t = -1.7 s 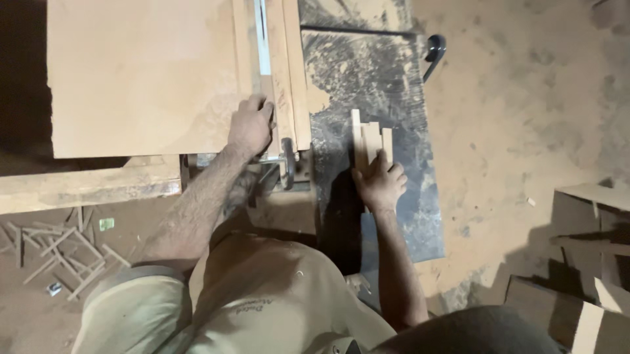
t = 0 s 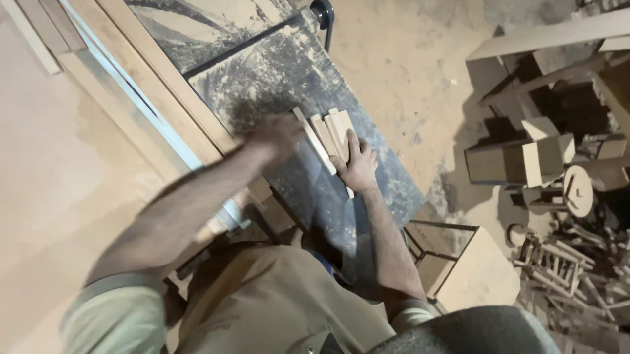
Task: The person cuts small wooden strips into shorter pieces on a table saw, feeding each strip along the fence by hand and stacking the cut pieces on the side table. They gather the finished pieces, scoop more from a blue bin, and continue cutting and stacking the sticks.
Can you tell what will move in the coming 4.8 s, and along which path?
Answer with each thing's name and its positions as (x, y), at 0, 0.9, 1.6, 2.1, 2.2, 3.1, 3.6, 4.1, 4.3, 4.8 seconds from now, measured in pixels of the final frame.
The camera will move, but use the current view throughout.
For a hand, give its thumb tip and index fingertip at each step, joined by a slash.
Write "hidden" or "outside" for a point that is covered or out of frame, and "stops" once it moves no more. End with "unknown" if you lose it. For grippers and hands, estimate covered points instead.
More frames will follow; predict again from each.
bundle of wooden strips: (335, 143) (354, 138) (337, 144) (320, 149) (320, 149) (326, 145) (362, 144) (324, 157) (322, 160) (328, 169)
wooden strip: hidden (199, 166) (196, 155) (159, 109) (143, 93) hidden hidden hidden hidden hidden
wooden strip: hidden hidden hidden hidden hidden hidden (313, 150) (204, 165) (209, 167) (181, 138)
left hand: (285, 132)/(292, 135) (195, 153)/(185, 154) (203, 159)/(180, 131) (172, 122)/(145, 90) (160, 104)/(132, 71) (233, 94)/(243, 94) (311, 148)/(310, 146) (211, 166)/(204, 164) (218, 176)/(203, 161) (179, 140)/(164, 118)
right hand: (329, 160)/(350, 131) (348, 152)/(362, 131) (334, 161)/(344, 137) (322, 166)/(329, 142) (322, 167)/(329, 142) (326, 162)/(343, 137) (359, 159)/(372, 136) (323, 182)/(330, 157) (325, 188)/(328, 163) (331, 195)/(335, 172)

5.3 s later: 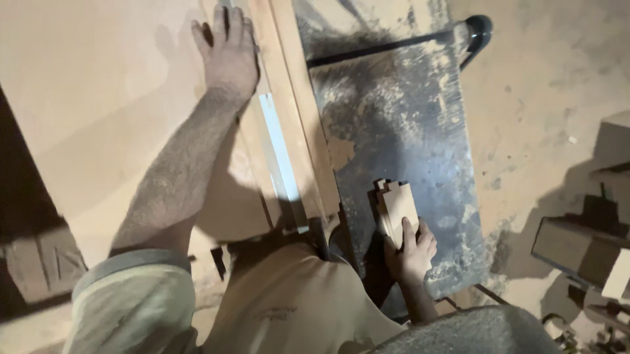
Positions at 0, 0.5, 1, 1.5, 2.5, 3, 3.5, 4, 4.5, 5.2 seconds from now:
bundle of wooden strips: (397, 213) (403, 208) (432, 203) (426, 189) (417, 194) (415, 206) (413, 200) (424, 192) (417, 183) (422, 183)
wooden strip: (254, 51) (243, 34) (229, 11) hidden hidden hidden hidden hidden hidden hidden
wooden strip: hidden hidden (401, 244) (273, 182) (273, 116) (253, 39) (244, 14) outside hidden hidden
wooden strip: hidden hidden hidden hidden hidden hidden hidden (406, 187) (321, 143) (289, 154)
left hand: (244, 49)/(241, 17) (289, 32)/(290, 15) (390, 224)/(390, 217) (279, 171)/(269, 169) (272, 106)/(265, 79) (259, 42)/(244, 10) (311, 14)/outside (397, 192)/(411, 187) (311, 176)/(308, 167) (287, 151)/(281, 131)
right hand: (387, 238)/(406, 218) (390, 230)/(413, 218) (415, 223)/(442, 211) (412, 212)/(430, 196) (409, 217)/(428, 205) (405, 228)/(426, 218) (404, 223)/(429, 217) (414, 214)/(440, 208) (419, 210)/(441, 200) (419, 209)/(444, 198)

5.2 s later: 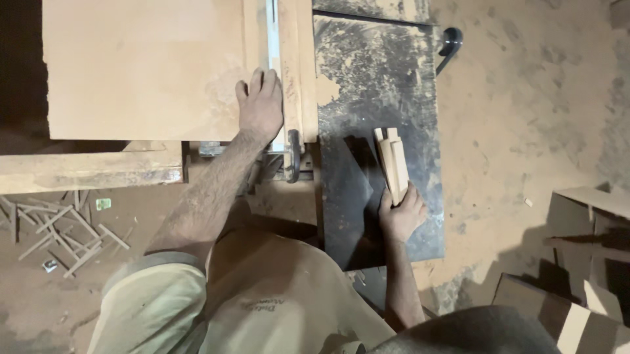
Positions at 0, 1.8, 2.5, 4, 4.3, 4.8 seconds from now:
bundle of wooden strips: (393, 165) (402, 167) (405, 183) (425, 167) (424, 166) (412, 194)
wooden strip: (277, 103) outside hidden hidden hidden hidden
wooden strip: hidden (377, 171) (264, 86) (207, 257) (55, 267) hidden
left hand: (276, 99)/(275, 80) (372, 97)/(357, 113) (270, 96)/(264, 96) (204, 247)/(186, 229) (124, 238)/(109, 235) (360, 246)/(365, 236)
right hand: (387, 191)/(411, 182) (392, 189)/(418, 183) (401, 210)/(421, 201) (416, 189)/(437, 186) (414, 193)/(436, 184) (398, 220)/(404, 214)

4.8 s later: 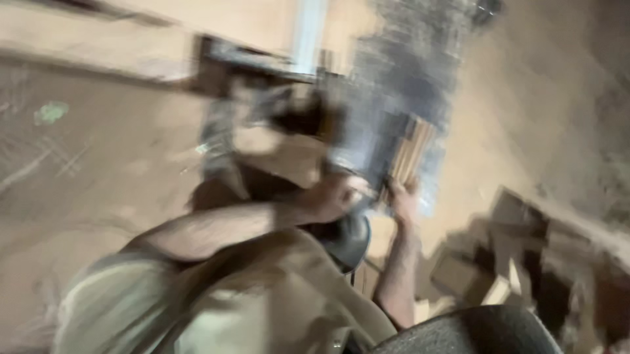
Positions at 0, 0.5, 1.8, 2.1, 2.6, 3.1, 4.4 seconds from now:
bundle of wooden strips: (409, 157) (381, 152) (385, 149) (380, 157) (377, 171) (388, 133) (366, 134)
wooden strip: hidden (350, 176) (295, 15) outside outside hidden hidden
left hand: (362, 193)/(368, 185) (347, 173)/(345, 172) (289, 47)/outside (291, 4)/outside outside outside (293, 46)/outside
right hand: (391, 180)/(396, 176) (361, 184)/(365, 168) (377, 177)/(390, 169) (376, 182)/(388, 176) (367, 193)/(386, 186) (368, 148)/(358, 147) (357, 169)/(368, 160)

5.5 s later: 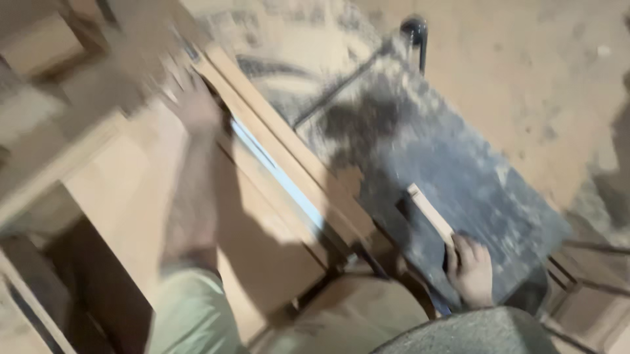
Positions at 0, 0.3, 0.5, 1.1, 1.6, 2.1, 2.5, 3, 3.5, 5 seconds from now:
bundle of wooden strips: (432, 216) (382, 200) (364, 210) (435, 214) (437, 221) (445, 230) (426, 215) (407, 196) (425, 212) hidden
wooden strip: (211, 90) (193, 76) (193, 76) hidden hidden hidden hidden hidden hidden hidden
wooden strip: hidden (341, 201) (342, 222) (313, 213) (287, 178) (244, 138) (207, 95) hidden hidden hidden
wooden strip: hidden hidden hidden hidden hidden hidden hidden (319, 214) (321, 208) (224, 98)
left hand: (217, 93)/(201, 74) (339, 201)/(341, 174) (349, 225)/(333, 196) (325, 226)/(305, 203) (302, 199)/(279, 172) (251, 148)/(236, 123) (295, 145)/(295, 133) (338, 219)/(320, 202) (338, 223)/(314, 200) (246, 114)/(222, 91)
right hand: (450, 249)/(455, 237) (398, 228)/(399, 215) (387, 239)/(386, 225) (451, 241)/(452, 229) (455, 246)/(457, 235) (460, 253)/(462, 239) (430, 245)/(427, 230) (421, 234)/(421, 217) (440, 242)/(441, 229) (336, 229)/(333, 222)

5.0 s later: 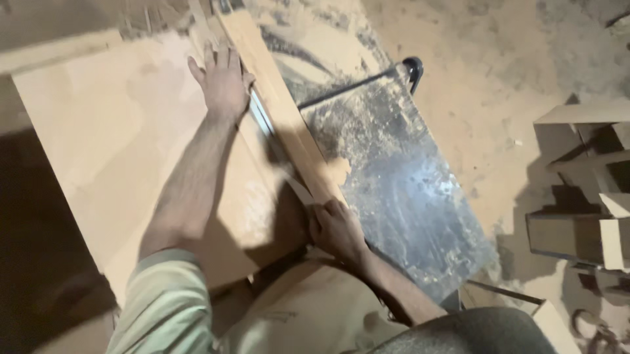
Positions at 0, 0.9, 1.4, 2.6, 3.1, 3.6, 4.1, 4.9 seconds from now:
wooden strip: (298, 189) (290, 186) (263, 142) hidden hidden hidden hidden hidden
handful of short wooden sticks: hidden hidden hidden (364, 309) (364, 309) (364, 309) (348, 314) (351, 317)
left hand: (250, 86)/(234, 56) (302, 213)/(282, 178) (275, 167)/(254, 132) (333, 249)/(338, 219) outside/(401, 340) (376, 293)/(363, 285) (360, 299)/(351, 303) (367, 297)/(359, 302)
right hand: (312, 216)/(310, 209) (394, 255)/(402, 241) (391, 262)/(397, 245) (369, 265)/(385, 255) (391, 353)/(395, 348) (395, 305)/(391, 312) (375, 301)/(368, 307) (378, 312)/(372, 317)

